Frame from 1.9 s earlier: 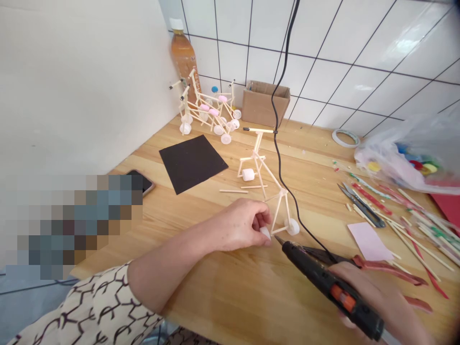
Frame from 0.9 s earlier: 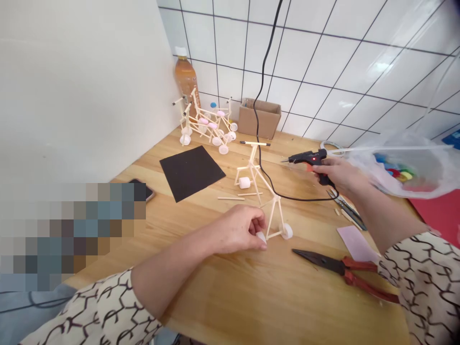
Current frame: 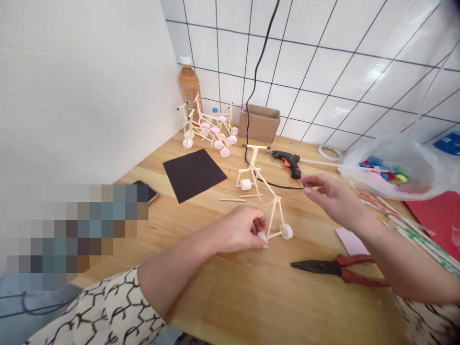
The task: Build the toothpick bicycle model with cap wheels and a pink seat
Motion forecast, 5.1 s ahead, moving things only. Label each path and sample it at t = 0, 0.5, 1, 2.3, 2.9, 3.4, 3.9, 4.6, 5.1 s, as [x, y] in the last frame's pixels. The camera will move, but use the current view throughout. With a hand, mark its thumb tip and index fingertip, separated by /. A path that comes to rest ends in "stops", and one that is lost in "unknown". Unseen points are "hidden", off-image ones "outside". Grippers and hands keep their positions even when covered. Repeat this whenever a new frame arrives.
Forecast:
left hand: [270, 251]/[266, 236] [269, 250]/[267, 235] [266, 248]/[266, 235] [276, 236]/[267, 234] [275, 232]/[267, 234] [269, 245]/[265, 236] stops
right hand: [303, 189]/[299, 182] [284, 217]/[278, 217] [282, 218]/[282, 224] [282, 218]/[281, 224] [282, 218]/[281, 224] stops

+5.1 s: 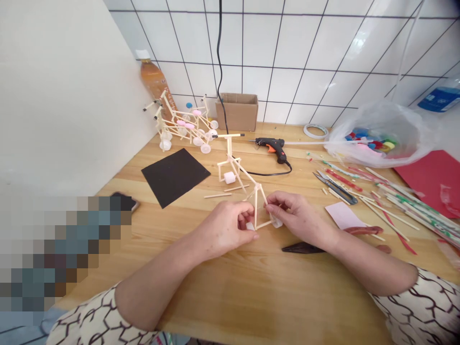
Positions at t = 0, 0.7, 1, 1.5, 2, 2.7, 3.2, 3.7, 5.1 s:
left hand: [257, 236]/[253, 229] [257, 235]/[253, 228] [257, 235]/[253, 228] [262, 231]/[253, 227] [260, 195]/[254, 187] [261, 196]/[260, 195] stops
right hand: [267, 206]/[264, 213] [268, 211]/[267, 216] [274, 225]/[266, 213] [275, 223]/[264, 213] [275, 225]/[264, 213] [276, 226]/[264, 216] [276, 225]/[264, 214] [277, 224]/[266, 215] [273, 219]/[267, 212]

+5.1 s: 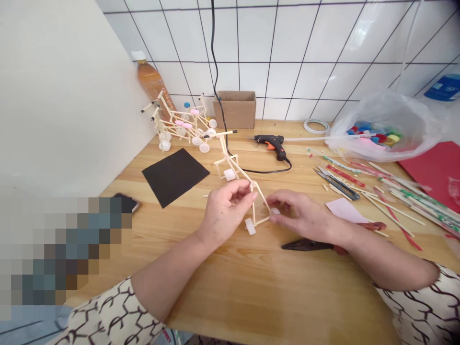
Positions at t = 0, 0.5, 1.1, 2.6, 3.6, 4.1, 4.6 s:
left hand: [257, 195]/[256, 191] [257, 195]/[256, 191] [256, 196]/[255, 192] [256, 231]/[258, 233] [255, 230]/[259, 233] [255, 230]/[265, 220] [255, 230]/[269, 216]
right hand: [272, 216]/[266, 210] [271, 210]/[267, 214] stops

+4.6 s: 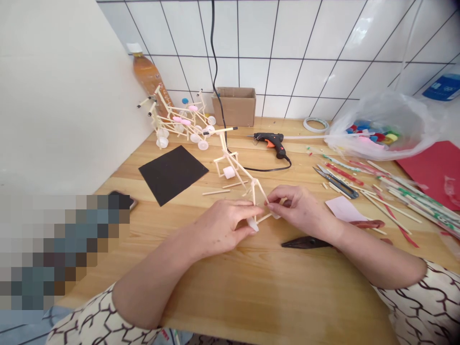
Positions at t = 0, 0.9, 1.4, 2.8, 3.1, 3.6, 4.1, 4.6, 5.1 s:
wooden stick bicycle model with white cap wheels: [243, 172] [244, 171] [245, 171] [243, 171] [244, 171] [265, 171] [268, 174] [267, 164] [265, 164]
left hand: [255, 228]/[269, 214] [255, 225]/[267, 218] [252, 224]/[263, 219] [253, 223]/[266, 213] [252, 223]/[268, 206] [266, 219]/[285, 212] [265, 231]/[285, 222] [262, 209]/[278, 200] [259, 209]/[274, 202]
right hand: [270, 205]/[267, 211] [270, 205]/[267, 212] [270, 205]/[266, 211] [271, 204]/[268, 210] [273, 203]/[269, 209] [287, 207]/[288, 215] [291, 217]/[290, 225] [282, 198]/[281, 204] [279, 197]/[281, 205]

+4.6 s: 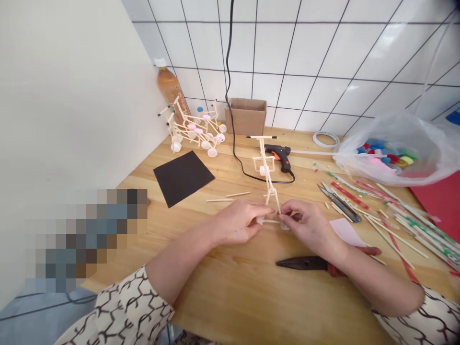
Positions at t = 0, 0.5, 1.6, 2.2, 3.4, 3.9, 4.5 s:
left hand: [260, 223]/[277, 216] [257, 223]/[272, 218] [260, 222]/[271, 218] [259, 221]/[273, 217] [261, 223]/[277, 208] stops

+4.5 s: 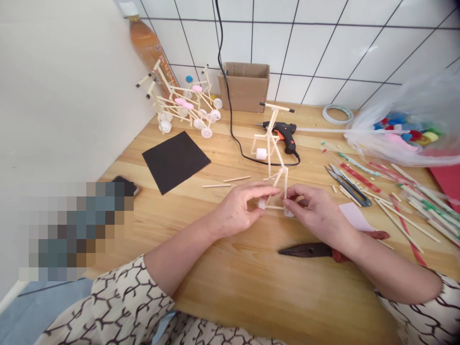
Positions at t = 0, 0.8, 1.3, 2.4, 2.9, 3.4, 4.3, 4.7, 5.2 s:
left hand: [265, 205]/[284, 193] [263, 206]/[283, 192] [272, 211]/[282, 192] [263, 211]/[281, 193] stops
right hand: [285, 201]/[286, 208] [286, 201]/[286, 206] [286, 201]/[285, 207] [285, 201]/[286, 207] [286, 210]/[285, 207] [291, 211]/[288, 211] [284, 199]/[290, 210] stops

